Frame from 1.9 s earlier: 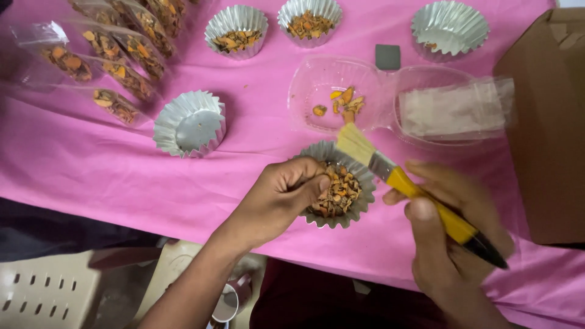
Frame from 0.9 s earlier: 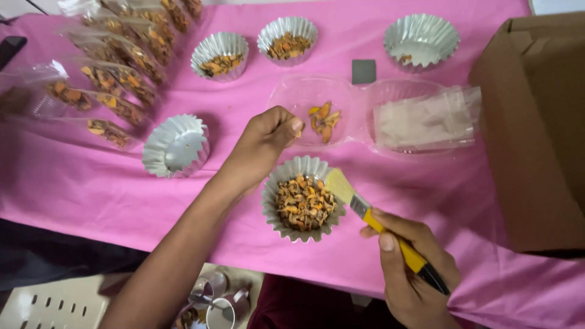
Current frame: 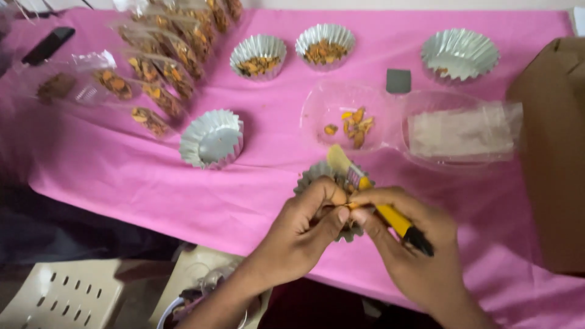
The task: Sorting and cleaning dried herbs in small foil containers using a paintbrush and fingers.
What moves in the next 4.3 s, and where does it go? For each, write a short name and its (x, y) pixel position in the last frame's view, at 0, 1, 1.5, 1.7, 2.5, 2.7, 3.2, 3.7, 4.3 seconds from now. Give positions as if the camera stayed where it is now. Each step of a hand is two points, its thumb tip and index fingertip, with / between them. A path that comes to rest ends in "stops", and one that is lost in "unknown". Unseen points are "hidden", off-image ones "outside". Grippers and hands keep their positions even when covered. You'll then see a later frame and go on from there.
yellow-handled paintbrush: (375, 198) (422, 243) (396, 241) (415, 237) (425, 239) (424, 241) (391, 241) (389, 220) (383, 209)
dried orange herb piece: (352, 206) (341, 184) (345, 159) hidden hidden hidden hidden hidden hidden
dried orange herb piece: hidden hidden hidden hidden hidden hidden (329, 191) (362, 231) (355, 215)
left hand: (346, 211)/(345, 218) (336, 192)/(326, 210) (337, 171)/(337, 180) (333, 134)/(337, 141) (310, 203)/(309, 214) (321, 201)/(321, 208) (331, 199)/(332, 209) (355, 247)/(347, 252) (351, 223)/(349, 233)
right hand: (355, 215)/(354, 201) (407, 247)/(394, 226) (396, 246)/(389, 221) (414, 243)/(408, 220) (431, 240)/(429, 224) (427, 245)/(424, 227) (418, 246)/(401, 225) (366, 234)/(365, 228) (359, 223)/(359, 210)

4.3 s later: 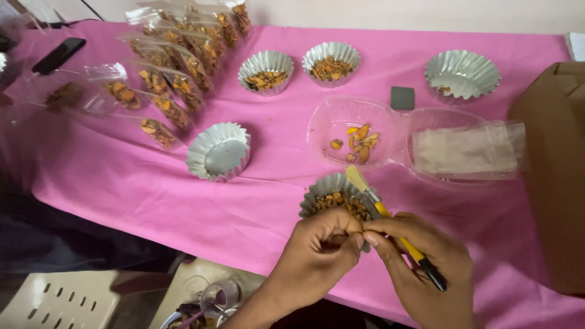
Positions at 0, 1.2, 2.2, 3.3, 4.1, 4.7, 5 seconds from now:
yellow-handled paintbrush: (393, 226) (427, 266) (427, 265) (388, 219) (396, 229) (448, 266) (432, 266)
dried orange herb piece: (363, 230) (338, 144) (338, 144) (338, 144) hidden hidden hidden
dried orange herb piece: hidden hidden (336, 209) (361, 219) (361, 220) (360, 193) (356, 180)
left hand: (361, 238)/(359, 249) (318, 146)/(327, 149) (329, 213)/(323, 232) (356, 230)/(359, 222) (358, 215)/(358, 235) (358, 198)/(355, 219) (353, 184)/(354, 199)
right hand: (369, 239)/(369, 226) (430, 270)/(421, 254) (431, 273)/(421, 255) (369, 230)/(363, 215) (384, 248)/(384, 235) (466, 262)/(440, 252) (437, 264)/(421, 250)

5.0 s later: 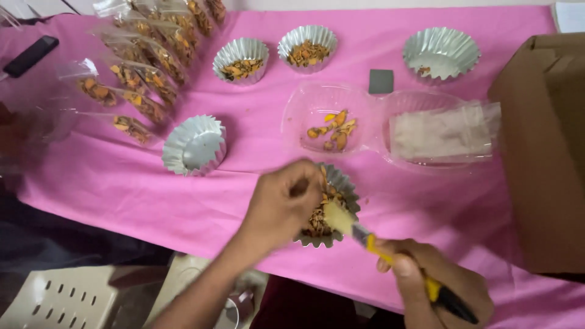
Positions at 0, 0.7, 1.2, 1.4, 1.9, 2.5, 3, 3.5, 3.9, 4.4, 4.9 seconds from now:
yellow-handled paintbrush: (393, 257) (408, 249) (407, 249) (405, 241) (378, 241) (347, 228) (350, 233) (349, 233) (425, 251) (402, 251) (406, 253)
dried orange herb piece: hidden hidden hidden (312, 192) (316, 196) (323, 229) (332, 229) (332, 232) (323, 212) (320, 162) hidden
left hand: (320, 176)/(319, 192) (288, 211)/(294, 214) (291, 211)/(294, 213) (309, 196)/(299, 212) (313, 201)/(307, 217) (320, 243)/(327, 231) (320, 226)/(321, 244) (331, 236)/(329, 243) (321, 216)/(311, 235) (314, 172)/(322, 180) (304, 128)/(309, 137)
right hand: (397, 255)/(383, 241) (426, 254)/(412, 235) (421, 257)/(412, 237) (418, 249)/(408, 231) (394, 254)/(379, 231) (333, 239)/(329, 226) (340, 245)/(339, 233) (341, 249)/(334, 241) (412, 266)/(410, 235) (395, 261)/(386, 241) (406, 259)/(406, 240)

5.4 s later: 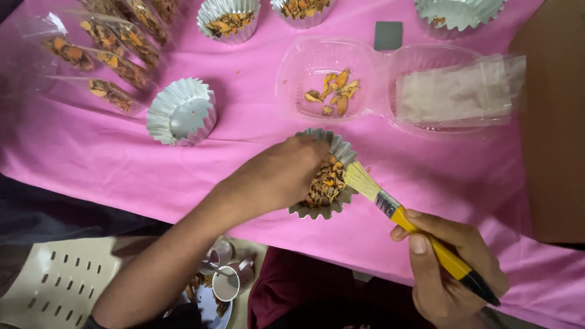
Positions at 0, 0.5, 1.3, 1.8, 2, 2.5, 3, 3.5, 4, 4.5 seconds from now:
yellow-handled paintbrush: (413, 229) (383, 213) (348, 196) (345, 197) (348, 195) (426, 246) (411, 222) (416, 232) stops
dried orange herb piece: hidden (316, 168) (317, 198) (320, 190) (318, 189) (324, 174) hidden hidden hidden hidden
left hand: (304, 169)/(316, 174) (314, 166)/(305, 180) (314, 200)/(317, 208) (310, 193)/(317, 203) (314, 195)/(320, 194) (318, 171)/(307, 191) (310, 69)/(316, 78) (298, 174)/(307, 176) (294, 179)/(305, 180) (303, 177)/(305, 184)
right hand: (419, 234)/(421, 214) (392, 226)/(394, 202) (327, 207)/(322, 189) (331, 212)/(330, 197) (338, 217)/(337, 202) (422, 253)/(408, 222) (415, 230)/(410, 203) (423, 240)/(418, 214) (421, 239)/(417, 214) (418, 240)/(415, 214)

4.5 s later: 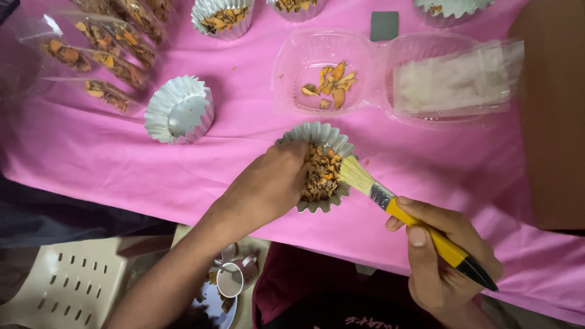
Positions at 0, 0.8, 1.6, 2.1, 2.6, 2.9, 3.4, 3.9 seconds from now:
yellow-handled paintbrush: (411, 220) (376, 182) (350, 220) (375, 195) (352, 183) (353, 189) (425, 236) (417, 209)
dried orange herb piece: hidden (322, 169) (291, 161) (297, 156) (318, 184) (327, 181) (323, 161) (322, 71)
left hand: (301, 170)/(303, 176) (319, 169)/(300, 185) (295, 166)/(288, 183) (294, 162)/(286, 181) (309, 185)/(314, 200) (318, 188)/(324, 196) (320, 165)/(320, 180) (312, 70)/(307, 81)
right hand: (416, 228)/(413, 203) (364, 197)/(354, 180) (365, 222)/(365, 194) (361, 213)/(344, 197) (330, 193)/(333, 178) (338, 204)/(337, 191) (415, 243)/(404, 204) (422, 214)/(418, 189)

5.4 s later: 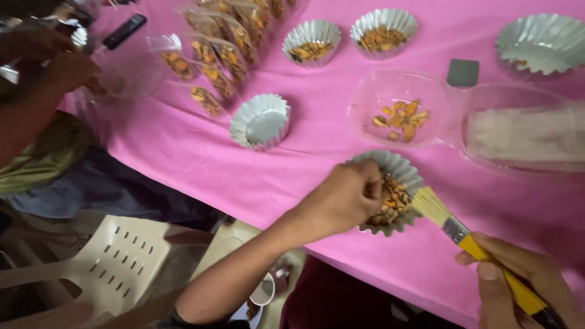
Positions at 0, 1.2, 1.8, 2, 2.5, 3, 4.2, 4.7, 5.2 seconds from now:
yellow-handled paintbrush: (483, 257) (437, 217) (470, 246) (456, 268) (472, 257) (485, 269) (484, 259) (455, 247) (432, 258)
dried orange herb piece: hidden (405, 211) (400, 208) (388, 194) hidden hidden hidden hidden hidden
dried orange herb piece: hidden hidden hidden hidden hidden hidden (387, 183) (379, 184) (373, 179)
left hand: (369, 202)/(371, 205) (396, 223)/(388, 224) (400, 216)/(401, 218) (394, 199)/(388, 212) (385, 121)/(385, 128) (369, 169)/(394, 175) (383, 186)/(375, 195) (368, 185)/(365, 194) (365, 181)/(365, 188)
right hand: (486, 262)/(480, 237) (407, 220)/(411, 208) (445, 256)/(443, 237) (463, 274)/(453, 243) (471, 262)/(469, 238) (490, 269)/(487, 248) (497, 263)/(496, 242) (459, 257)/(455, 233) (436, 256)/(429, 230)

